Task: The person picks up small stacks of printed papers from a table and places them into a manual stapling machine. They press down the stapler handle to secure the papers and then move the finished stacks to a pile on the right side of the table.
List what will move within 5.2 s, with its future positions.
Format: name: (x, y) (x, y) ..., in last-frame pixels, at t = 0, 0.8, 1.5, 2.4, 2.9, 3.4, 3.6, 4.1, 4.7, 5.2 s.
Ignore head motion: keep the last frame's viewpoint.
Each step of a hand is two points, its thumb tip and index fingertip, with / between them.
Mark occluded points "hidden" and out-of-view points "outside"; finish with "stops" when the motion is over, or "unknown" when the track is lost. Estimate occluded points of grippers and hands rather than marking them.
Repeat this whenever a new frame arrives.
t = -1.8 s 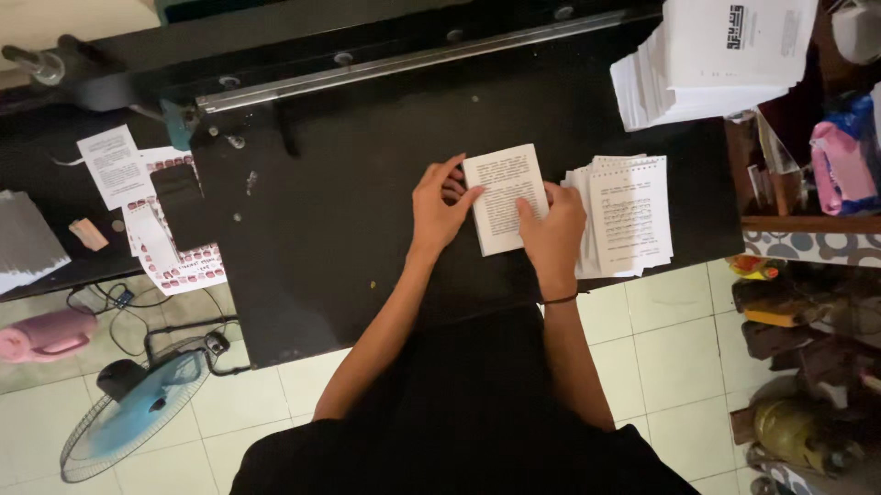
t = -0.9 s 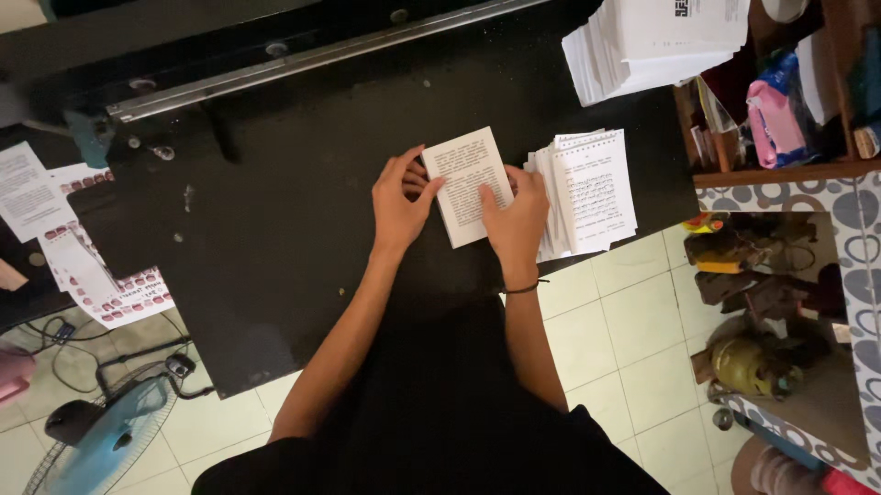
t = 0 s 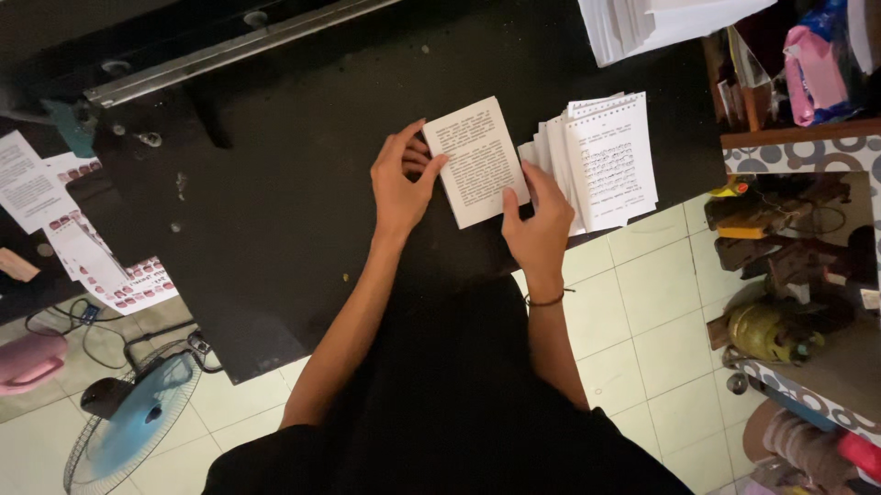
small stack of printed pages: (476, 161) (477, 161) (477, 161) (382, 221) (391, 227) (363, 223) (370, 238) (298, 164) (222, 100) (221, 104)
left hand: (443, 156)/(420, 121) (442, 157)/(419, 120) (443, 155)/(420, 120) (378, 230)/(362, 226) (378, 231)/(364, 232) (354, 238)/(338, 228) (355, 235)/(344, 236) (299, 190)/(271, 162) (242, 174)/(225, 152) (227, 165)/(221, 154)
right hand: (508, 188)/(523, 163) (493, 182)/(521, 160) (490, 184)/(517, 162) (380, 229)/(391, 222) (385, 228)/(392, 222) (363, 235)/(367, 225) (366, 234)/(368, 229) (324, 193)/(322, 166) (258, 118)/(265, 79) (267, 134)/(268, 86)

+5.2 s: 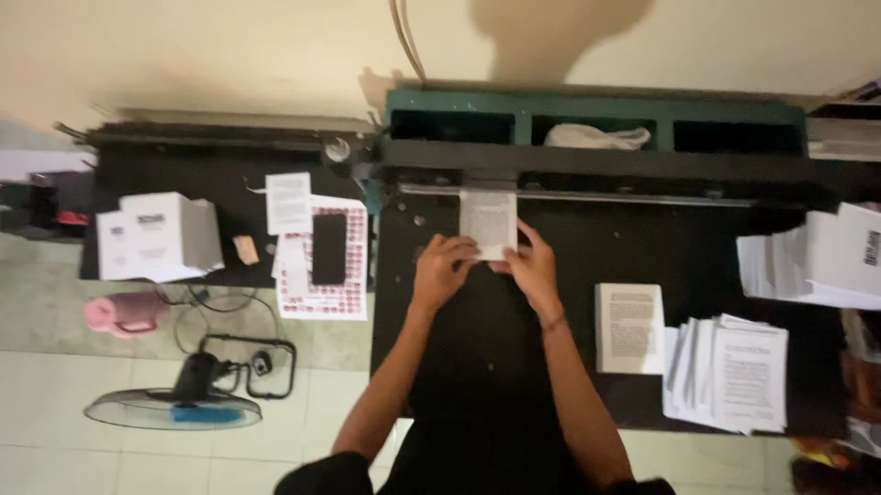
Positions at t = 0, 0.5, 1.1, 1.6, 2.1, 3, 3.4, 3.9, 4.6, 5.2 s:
small stack of printed pages: (487, 223) (489, 223) (489, 226) (488, 227) (565, 301) (758, 377) stops
small stack of printed pages: (632, 329) (632, 329) (632, 329) (632, 329) (632, 329) (632, 329) (637, 324) (557, 347) (645, 334) (634, 332)
left hand: (475, 260)/(478, 252) (476, 262)/(479, 253) (478, 263)/(479, 255) (478, 268)/(479, 260) (460, 255)/(469, 257) (490, 267)/(495, 270) (486, 266)/(492, 269) (562, 355)/(554, 348) (542, 325)/(536, 307) (547, 328)/(541, 310)
right hand: (506, 251)/(517, 223) (509, 257)/(522, 226) (508, 260)/(521, 228) (502, 244)/(522, 222) (581, 330)/(590, 318) (660, 341)/(682, 329) (657, 336)/(679, 335) (562, 354)/(576, 358) (654, 337)/(677, 334) (646, 340)/(671, 335)

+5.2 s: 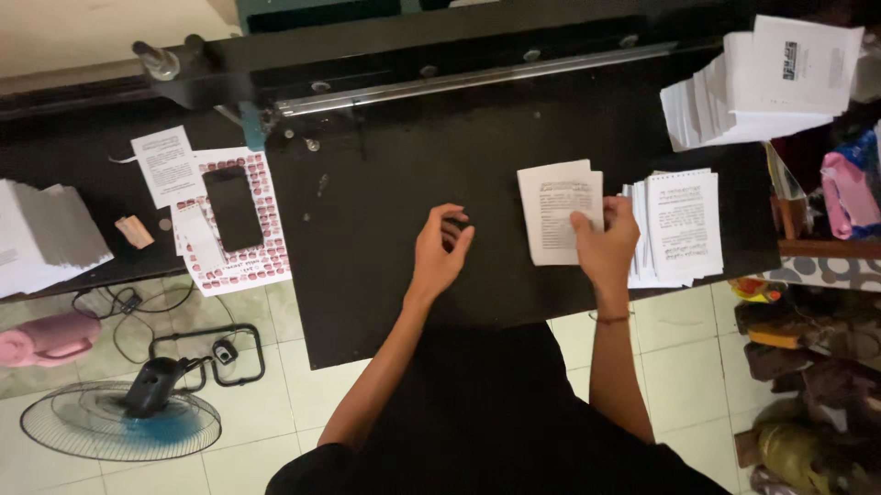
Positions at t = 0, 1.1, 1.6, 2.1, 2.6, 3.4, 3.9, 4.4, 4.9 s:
small stack of printed pages: (563, 213) (448, 202) (433, 206) (398, 154) (392, 132) (392, 130) (514, 141) (639, 33) (595, 159)
left hand: (469, 228)/(459, 210) (441, 214)/(437, 199) (418, 213)/(414, 201) (381, 194)/(348, 166) (389, 179)/(388, 175) (390, 174)/(384, 165) (360, 161)/(362, 152) stops
right hand: (572, 215)/(596, 204) (460, 217)/(465, 202) (437, 212)/(439, 203) (419, 183)/(431, 150) (415, 154)/(426, 128) (413, 149)/(425, 123) (529, 178)/(541, 159) (671, 119)/(709, 85) (631, 207)/(644, 194)

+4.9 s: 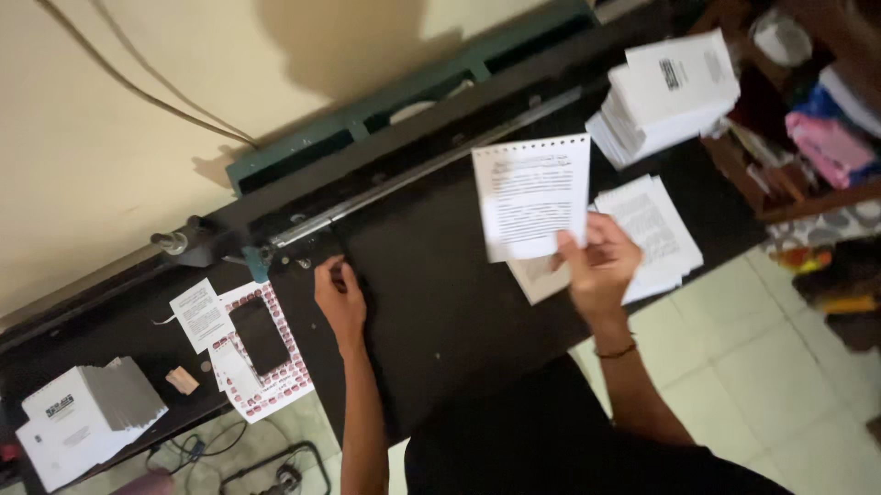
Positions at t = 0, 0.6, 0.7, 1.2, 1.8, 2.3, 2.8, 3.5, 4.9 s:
small stack of printed pages: (533, 197) (650, 225) stops
small stack of printed pages: (540, 279) (540, 279) (540, 279) (534, 246) (474, 282) (494, 258) (537, 240) (492, 274) (366, 232)
left hand: (342, 265)/(341, 259) (345, 263)/(349, 258) (369, 270)/(370, 263) (442, 282)/(441, 271) (468, 302)/(433, 272) (469, 297)/(453, 264) (527, 288)/(498, 249) (484, 286)/(474, 277) (366, 270)/(362, 262)
right hand: (561, 230)/(567, 217) (586, 274)/(596, 256) (555, 258)/(560, 238) (546, 246)/(562, 230) (496, 288)/(510, 271) (500, 267)/(520, 235) (546, 242)/(558, 218) (494, 284)/(506, 271) (387, 244)/(393, 220)

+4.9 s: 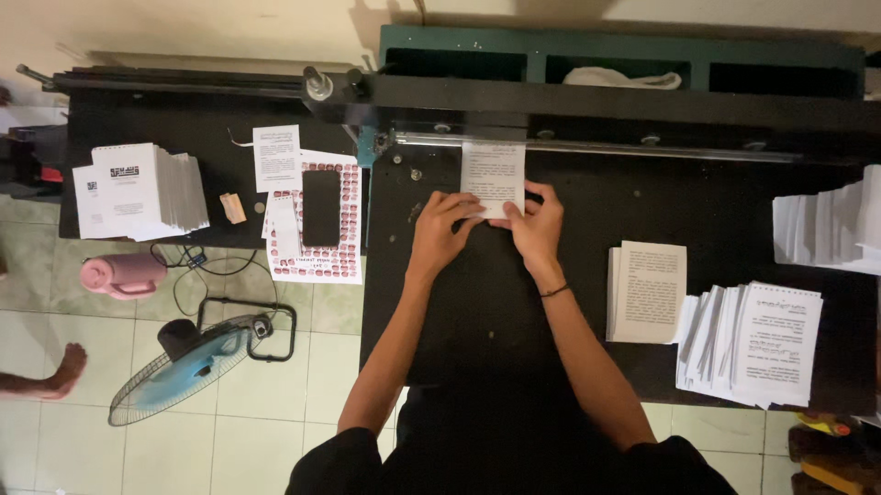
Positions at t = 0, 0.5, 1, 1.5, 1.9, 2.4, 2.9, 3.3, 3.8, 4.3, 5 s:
small stack of printed pages: (493, 177) (493, 177) (504, 234) (696, 309) (783, 342) stops
small stack of printed pages: (651, 293) (651, 293) (651, 293) (651, 293) (651, 293) (658, 291) (661, 288) (576, 261) (554, 241) (553, 245) (551, 249)
left hand: (480, 219)/(482, 210) (481, 221)/(482, 210) (509, 247)/(491, 225) (615, 310)/(601, 278) (610, 301)/(605, 283) (629, 322)/(631, 284) (635, 320)/(608, 259) (571, 268)/(560, 246) (531, 225)/(537, 224) (519, 221)/(536, 214) (538, 243)/(535, 221)
right hand: (509, 203)/(528, 183) (508, 204)/(527, 183) (527, 274)/(549, 247) (704, 368)/(703, 367) (741, 374)/(789, 355) (664, 306)/(701, 298) (665, 313)/(692, 306) (587, 277)/(601, 252) (562, 256)/(566, 234) stops

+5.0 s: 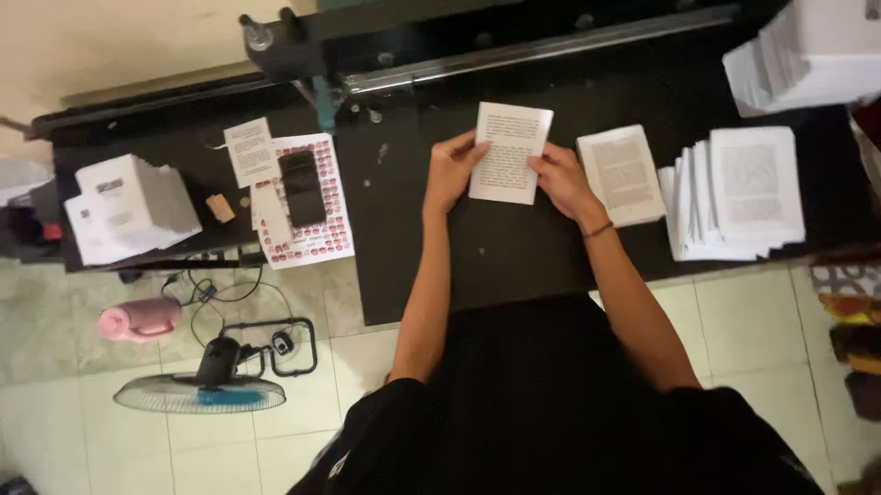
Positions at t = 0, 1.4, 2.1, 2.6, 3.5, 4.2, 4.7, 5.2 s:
small stack of printed pages: (509, 153) (463, 140) (440, 102) (440, 100) (434, 104) (439, 106) (449, 105) (449, 143)
left hand: (493, 145)/(488, 128) (458, 158)/(441, 147) (438, 143)/(440, 138) (436, 138)/(437, 136) (431, 142)/(431, 139) (425, 143)/(423, 136) (429, 137)/(433, 133) (455, 158)/(435, 148)
right hand: (526, 157)/(519, 143) (474, 170)/(483, 140) (462, 126)/(472, 98) (462, 124)/(474, 94) (455, 125)/(469, 98) (459, 129)/(474, 98) (467, 133)/(481, 105) (470, 173)/(476, 152)

